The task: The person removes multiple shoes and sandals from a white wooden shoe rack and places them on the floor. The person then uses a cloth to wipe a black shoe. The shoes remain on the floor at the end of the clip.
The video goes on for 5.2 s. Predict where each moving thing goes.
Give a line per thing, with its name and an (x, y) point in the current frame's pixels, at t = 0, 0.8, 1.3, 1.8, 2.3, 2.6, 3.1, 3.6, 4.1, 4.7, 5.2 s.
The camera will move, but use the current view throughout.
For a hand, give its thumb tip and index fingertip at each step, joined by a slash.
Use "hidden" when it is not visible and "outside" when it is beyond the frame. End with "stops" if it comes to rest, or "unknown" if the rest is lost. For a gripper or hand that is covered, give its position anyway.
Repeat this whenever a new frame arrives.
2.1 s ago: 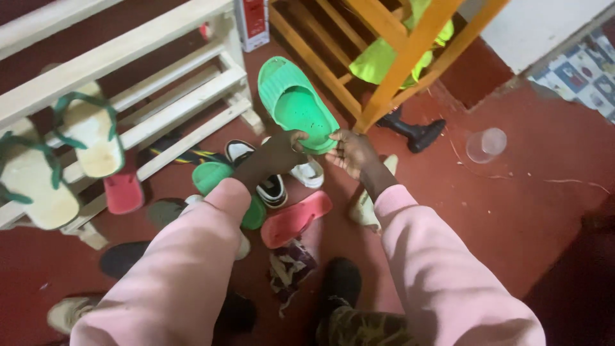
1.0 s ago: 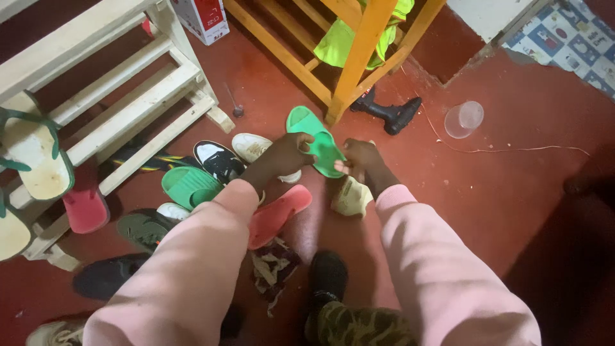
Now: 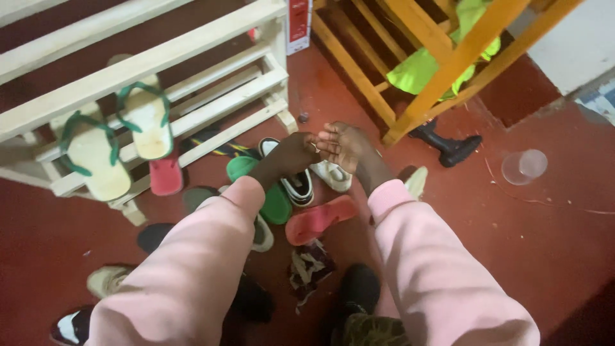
cream flip-flop with green straps: (144, 109) (144, 109) (141, 88) (138, 84) (143, 86) (155, 89) (197, 92) (242, 94) (315, 98) (414, 119) (447, 159)
left hand: (321, 158)/(320, 150) (209, 147)/(179, 120) (166, 147)/(112, 112) (159, 146)/(109, 112) (164, 143)/(120, 114) (175, 137)/(131, 114) (212, 128)/(191, 111) (235, 133)/(219, 110) (304, 143)/(296, 119) (396, 167)/(392, 142) (434, 184)/(430, 164)
right hand: (330, 125)/(328, 129) (240, 103)/(235, 108) (190, 125)/(194, 118) (165, 127)/(171, 121) (187, 121)/(180, 117) (194, 122)/(191, 115) (232, 129)/(238, 118) (262, 138)/(266, 124) (325, 152)/(330, 143) (417, 175)/(421, 171) (451, 197)/(451, 199)

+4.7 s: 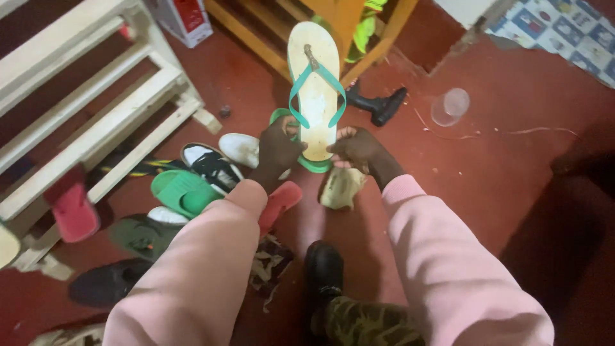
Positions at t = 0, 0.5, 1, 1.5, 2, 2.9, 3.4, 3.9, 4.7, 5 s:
cream flip-flop with green straps: (316, 91) (360, 122) (357, 140) (367, 135) (380, 141) (383, 163) stops
cream flip-flop with green straps: (6, 245) (6, 245) (6, 245) (6, 245) (6, 245) (6, 245) (6, 245) (6, 245) (6, 245) outside
left hand: (306, 145)/(296, 121) (352, 150)/(345, 131) (352, 157)/(343, 136) (354, 156)/(356, 136) (369, 159)/(360, 132) (323, 152)/(320, 140) (281, 153)/(281, 146) (196, 157)/(198, 154) (67, 197)/(61, 193) (18, 218)/outside
right hand: (329, 147)/(333, 141) (370, 159)/(371, 160) (369, 162)/(372, 166) (374, 164)/(373, 166) (391, 168)/(393, 168) (347, 159)/(353, 148) (298, 154)/(302, 135) (207, 144)/(221, 129) (73, 183)/(79, 175) (59, 195)/(54, 187)

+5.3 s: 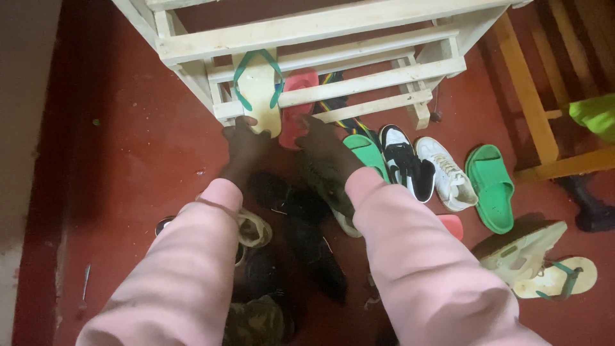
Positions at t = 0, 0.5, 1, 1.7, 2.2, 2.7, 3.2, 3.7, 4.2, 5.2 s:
cream flip-flop with green straps: (258, 89) (269, 90) (277, 92) (317, 100) (370, 121) (408, 154) (396, 164) (372, 153) (367, 145) (367, 145)
left hand: (268, 134)/(250, 122) (273, 133)/(274, 126) (287, 138)/(290, 132) (334, 144)/(336, 145) (387, 162)/(387, 156) (404, 181)/(400, 175) (381, 177)/(378, 174) (374, 168)/(365, 163) (400, 184)/(392, 179) (381, 182)/(376, 173)
right hand: (298, 141)/(298, 118) (301, 132)/(302, 125) (312, 125)/(318, 121) (362, 129)/(359, 121) (423, 154)/(422, 144) (454, 184)/(452, 176) (429, 171)/(426, 167) (406, 164)/(405, 157) (423, 184)/(406, 172) (398, 175)/(391, 156)

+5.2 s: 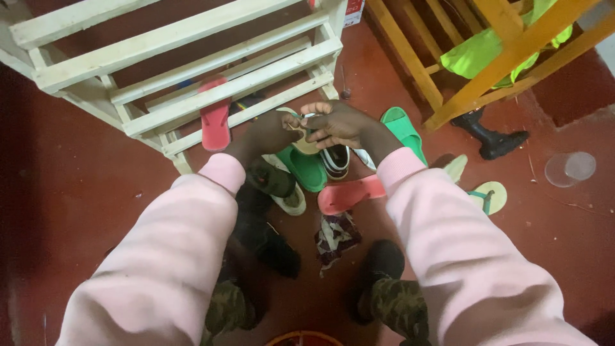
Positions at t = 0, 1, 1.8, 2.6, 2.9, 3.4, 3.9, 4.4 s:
black shoe: (215, 175) (215, 175) (215, 175) (215, 175) (215, 175) (215, 175) (190, 177) (173, 159)
left hand: (300, 136)/(296, 131) (282, 131)/(275, 130) (212, 154)/(208, 155) (198, 142)/(200, 132) (202, 142)/(203, 131) (204, 142)/(204, 134) (210, 143)/(211, 138) (209, 136)/(205, 134)
right hand: (304, 121)/(302, 112) (282, 117)/(278, 111) (225, 133)/(221, 136) (225, 176)/(232, 177) (225, 178)/(233, 179) (225, 181)/(229, 180) (220, 185)/(219, 186) (205, 164)/(205, 168)

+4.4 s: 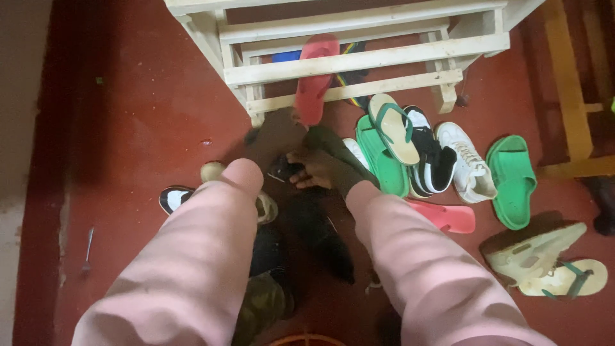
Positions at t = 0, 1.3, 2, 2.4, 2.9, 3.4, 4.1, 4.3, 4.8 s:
black shoe: (281, 163) (322, 114) (360, 123) (449, 136) (470, 174) (468, 167) (463, 167) (460, 166) (456, 164)
left hand: (304, 125)/(299, 120) (340, 143)/(342, 145) (389, 153)/(390, 144) (435, 160)/(439, 151) (450, 190)/(452, 185) (448, 188)/(459, 173) (448, 188)/(460, 166) (447, 191)/(456, 166) (441, 198)/(446, 168)
right hand: (289, 155)/(286, 156) (360, 124)/(359, 120) (424, 142)/(420, 140) (452, 185)/(447, 188) (445, 228)/(442, 223) (415, 249)/(411, 245) (411, 253)/(412, 248) (411, 253)/(413, 248) (404, 252)/(407, 248)

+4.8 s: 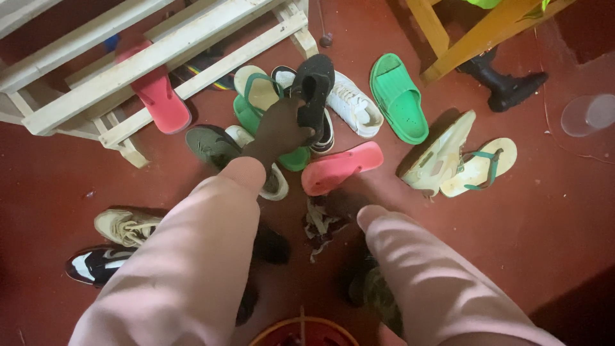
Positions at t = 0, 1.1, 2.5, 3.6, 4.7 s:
black shoe: (312, 94) (318, 91) (256, 166) (279, 215) (277, 157)
purple and white patterned cloth: (325, 221) (324, 170) (352, 153) (282, 272) (378, 246)
left hand: (312, 134)/(304, 103) (305, 135)/(296, 109) (245, 194)/(222, 165) (293, 221)/(275, 136) (333, 280)/(379, 262)
right hand: (328, 195)/(331, 190) (329, 120)/(331, 124) (398, 54)/(404, 24) (323, 174)/(307, 146) (386, 114)/(332, 137)

